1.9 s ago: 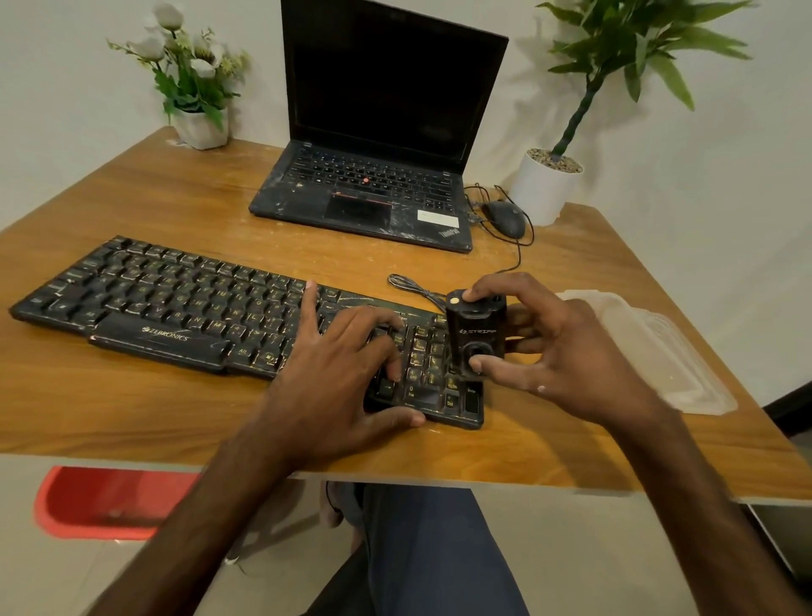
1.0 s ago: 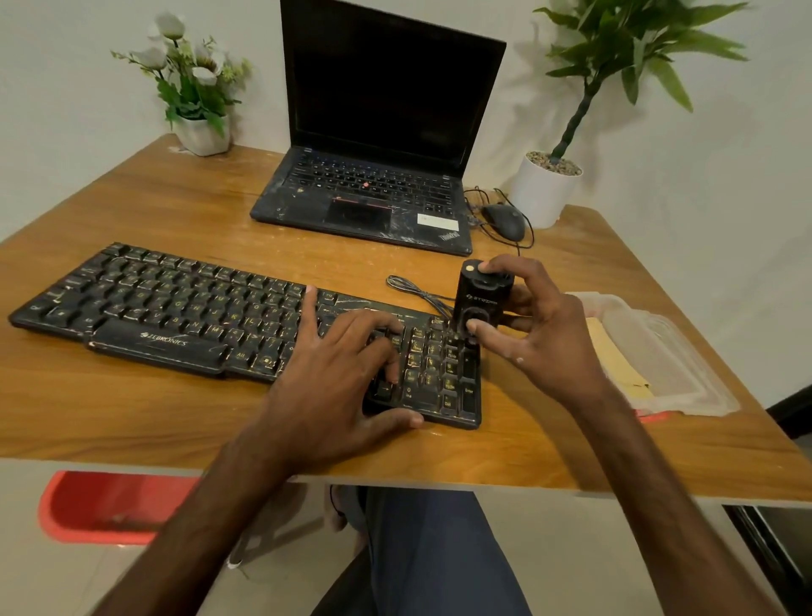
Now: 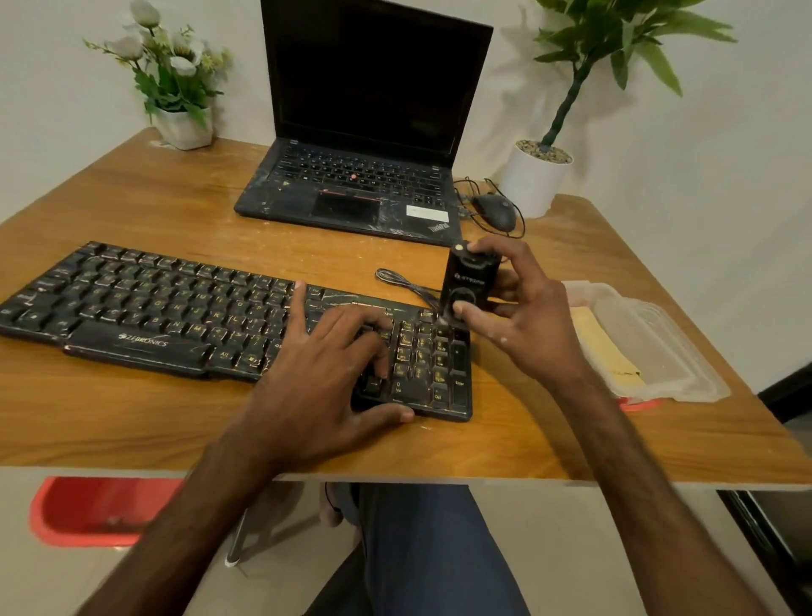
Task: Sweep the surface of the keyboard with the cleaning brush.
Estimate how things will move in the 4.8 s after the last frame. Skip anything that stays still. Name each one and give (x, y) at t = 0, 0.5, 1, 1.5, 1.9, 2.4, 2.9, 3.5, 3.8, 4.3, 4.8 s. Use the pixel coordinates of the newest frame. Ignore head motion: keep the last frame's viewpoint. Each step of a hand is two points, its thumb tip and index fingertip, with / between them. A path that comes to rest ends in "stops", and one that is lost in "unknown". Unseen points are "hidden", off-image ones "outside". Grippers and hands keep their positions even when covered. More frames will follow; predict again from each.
black cleaning brush: (467, 283) (461, 277) (454, 285) (465, 281) (460, 288) (451, 272) (444, 281) (434, 285) (442, 285) (459, 284) (446, 302)
right hand: (457, 306)/(474, 245) (452, 298)/(458, 238) (450, 307)/(451, 245) (455, 306)/(472, 244) (451, 309)/(465, 252) (442, 292)/(456, 234) (437, 299)/(447, 242) (432, 306)/(437, 247) (437, 307)/(451, 249) (449, 305)/(467, 247) (440, 323)/(449, 263)

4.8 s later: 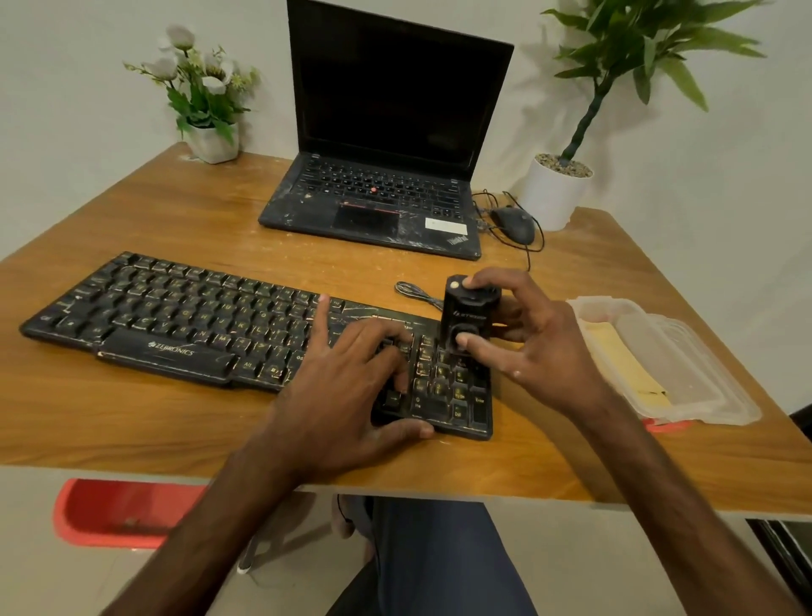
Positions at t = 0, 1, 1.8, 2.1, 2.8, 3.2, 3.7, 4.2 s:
black cleaning brush: (467, 316) (461, 325) (450, 305) (436, 354) (436, 314) (441, 318) (421, 339) (449, 327)
left hand: (439, 420)/(405, 390) (438, 420)/(405, 388) (439, 418)/(405, 389) (438, 419)/(407, 373) (441, 417)/(404, 390) stops
right hand: (460, 337)/(471, 278) (456, 348)/(451, 278) (443, 332)/(445, 263) (435, 379)/(426, 306) (432, 334)/(430, 267) (435, 339)/(435, 272) (418, 364)/(405, 296) (442, 353)/(441, 285)

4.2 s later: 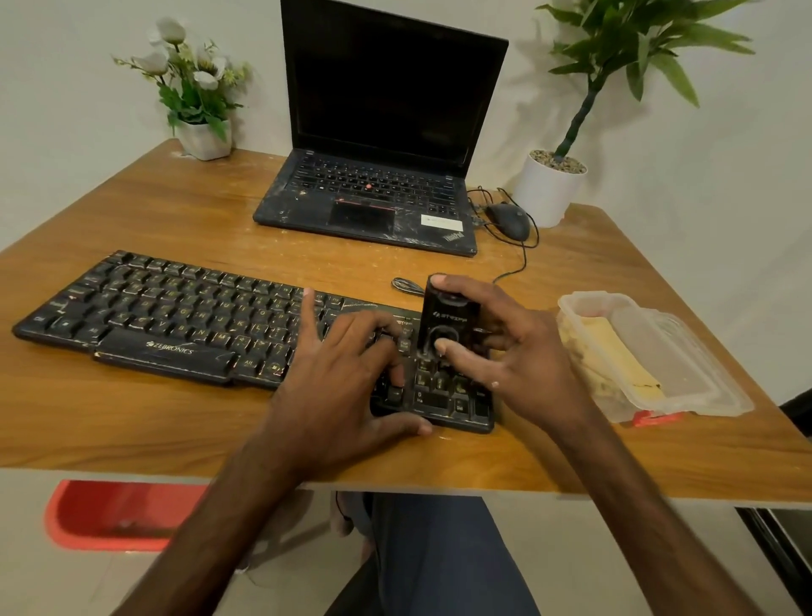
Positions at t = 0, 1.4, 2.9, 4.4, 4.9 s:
black cleaning brush: (448, 321) (475, 304) (488, 291) (469, 295) (477, 300)
right hand: (441, 348)/(440, 279) (464, 334)/(483, 258) (476, 313)/(488, 247) (460, 316)/(471, 249) (472, 316)/(503, 246)

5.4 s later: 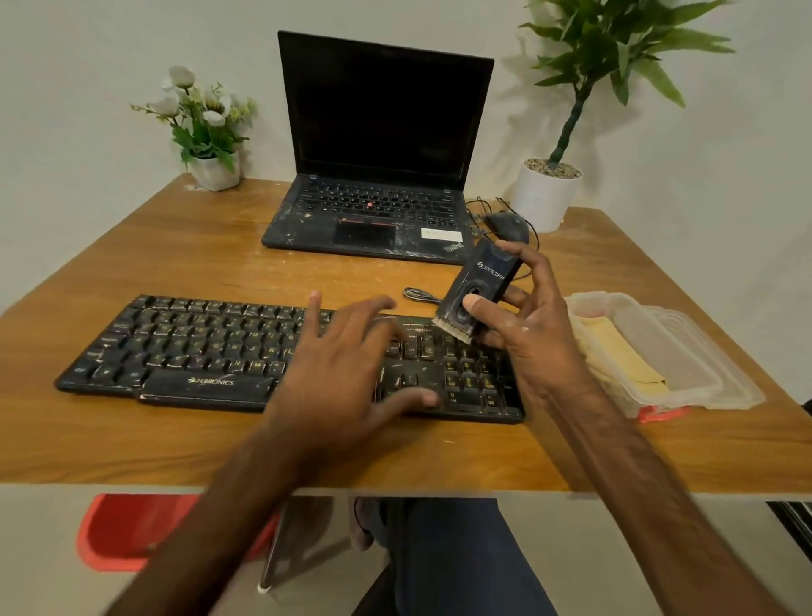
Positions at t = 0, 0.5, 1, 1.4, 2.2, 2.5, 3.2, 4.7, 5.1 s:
black cleaning brush: (478, 288) (387, 277) (418, 284) (443, 288) (390, 291) (466, 295) (406, 295) (447, 357) (436, 368)
left hand: (437, 388)/(405, 331) (359, 417)/(350, 276) (357, 420)/(341, 307) (354, 420)/(341, 306) (357, 423)/(339, 308) (357, 422)/(340, 309) (355, 420)/(340, 307) (384, 429)/(386, 286) (381, 431)/(380, 303)
right hand: (467, 304)/(498, 248) (380, 296)/(383, 232) (404, 305)/(418, 244) (428, 304)/(437, 242) (378, 309)/(388, 248) (450, 310)/(468, 252) (396, 314)/(404, 252) (436, 381)/(447, 314) (429, 394)/(430, 326)

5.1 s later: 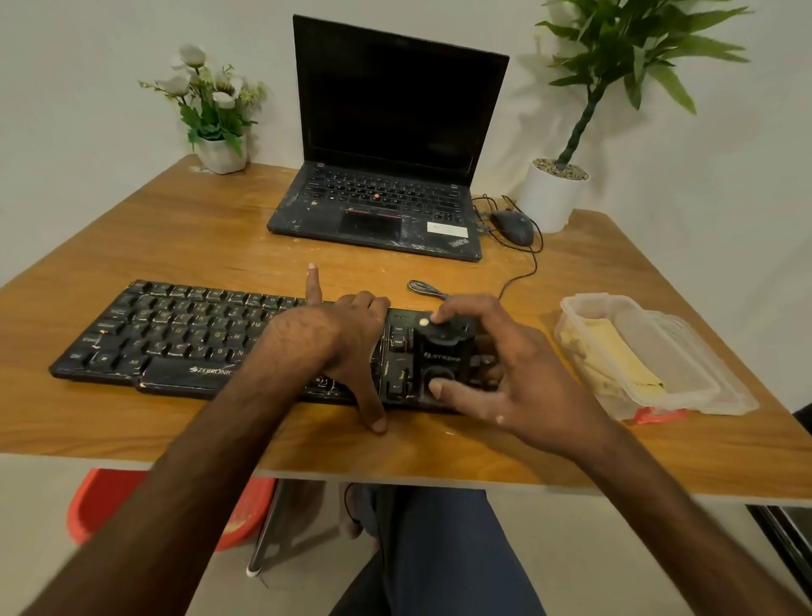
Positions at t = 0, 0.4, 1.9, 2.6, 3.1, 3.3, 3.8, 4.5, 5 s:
black cleaning brush: (443, 359) (450, 384) (412, 373) (429, 361) (435, 343) (415, 351) (422, 319) (416, 327) (417, 344)
right hand: (433, 385)/(439, 318) (446, 412)/(452, 340) (410, 396)/(405, 337) (426, 381)/(416, 320) (428, 367)/(431, 306) (407, 371)/(414, 309) (410, 342)/(418, 281) (405, 353)/(410, 293) (411, 366)/(414, 303)

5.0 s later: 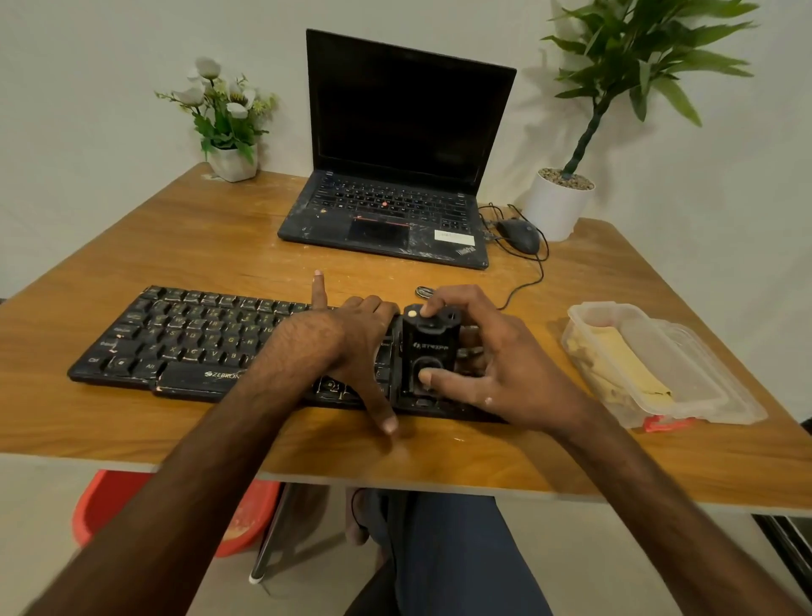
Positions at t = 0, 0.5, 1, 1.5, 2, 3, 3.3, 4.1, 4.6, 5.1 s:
black cleaning brush: (429, 351) (466, 358) (465, 303) (456, 301) (465, 327) (436, 301) (437, 318) (466, 297) (442, 299) (456, 315)
left hand: (391, 422)/(391, 306) (393, 421)/(394, 304) (393, 430)/(396, 309) (396, 432)/(395, 309) (393, 431)/(395, 307) (394, 434)/(397, 310) (394, 432)/(396, 309) (412, 439)/(401, 311) stops
right hand: (423, 372)/(426, 310) (456, 380)/(477, 319) (451, 323)/(469, 266) (447, 324)/(459, 268) (459, 350)/(472, 293) (426, 322)/(428, 265) (429, 335)/(443, 278) (454, 313)/(482, 248) (430, 320)/(443, 254) (451, 340)/(459, 274)

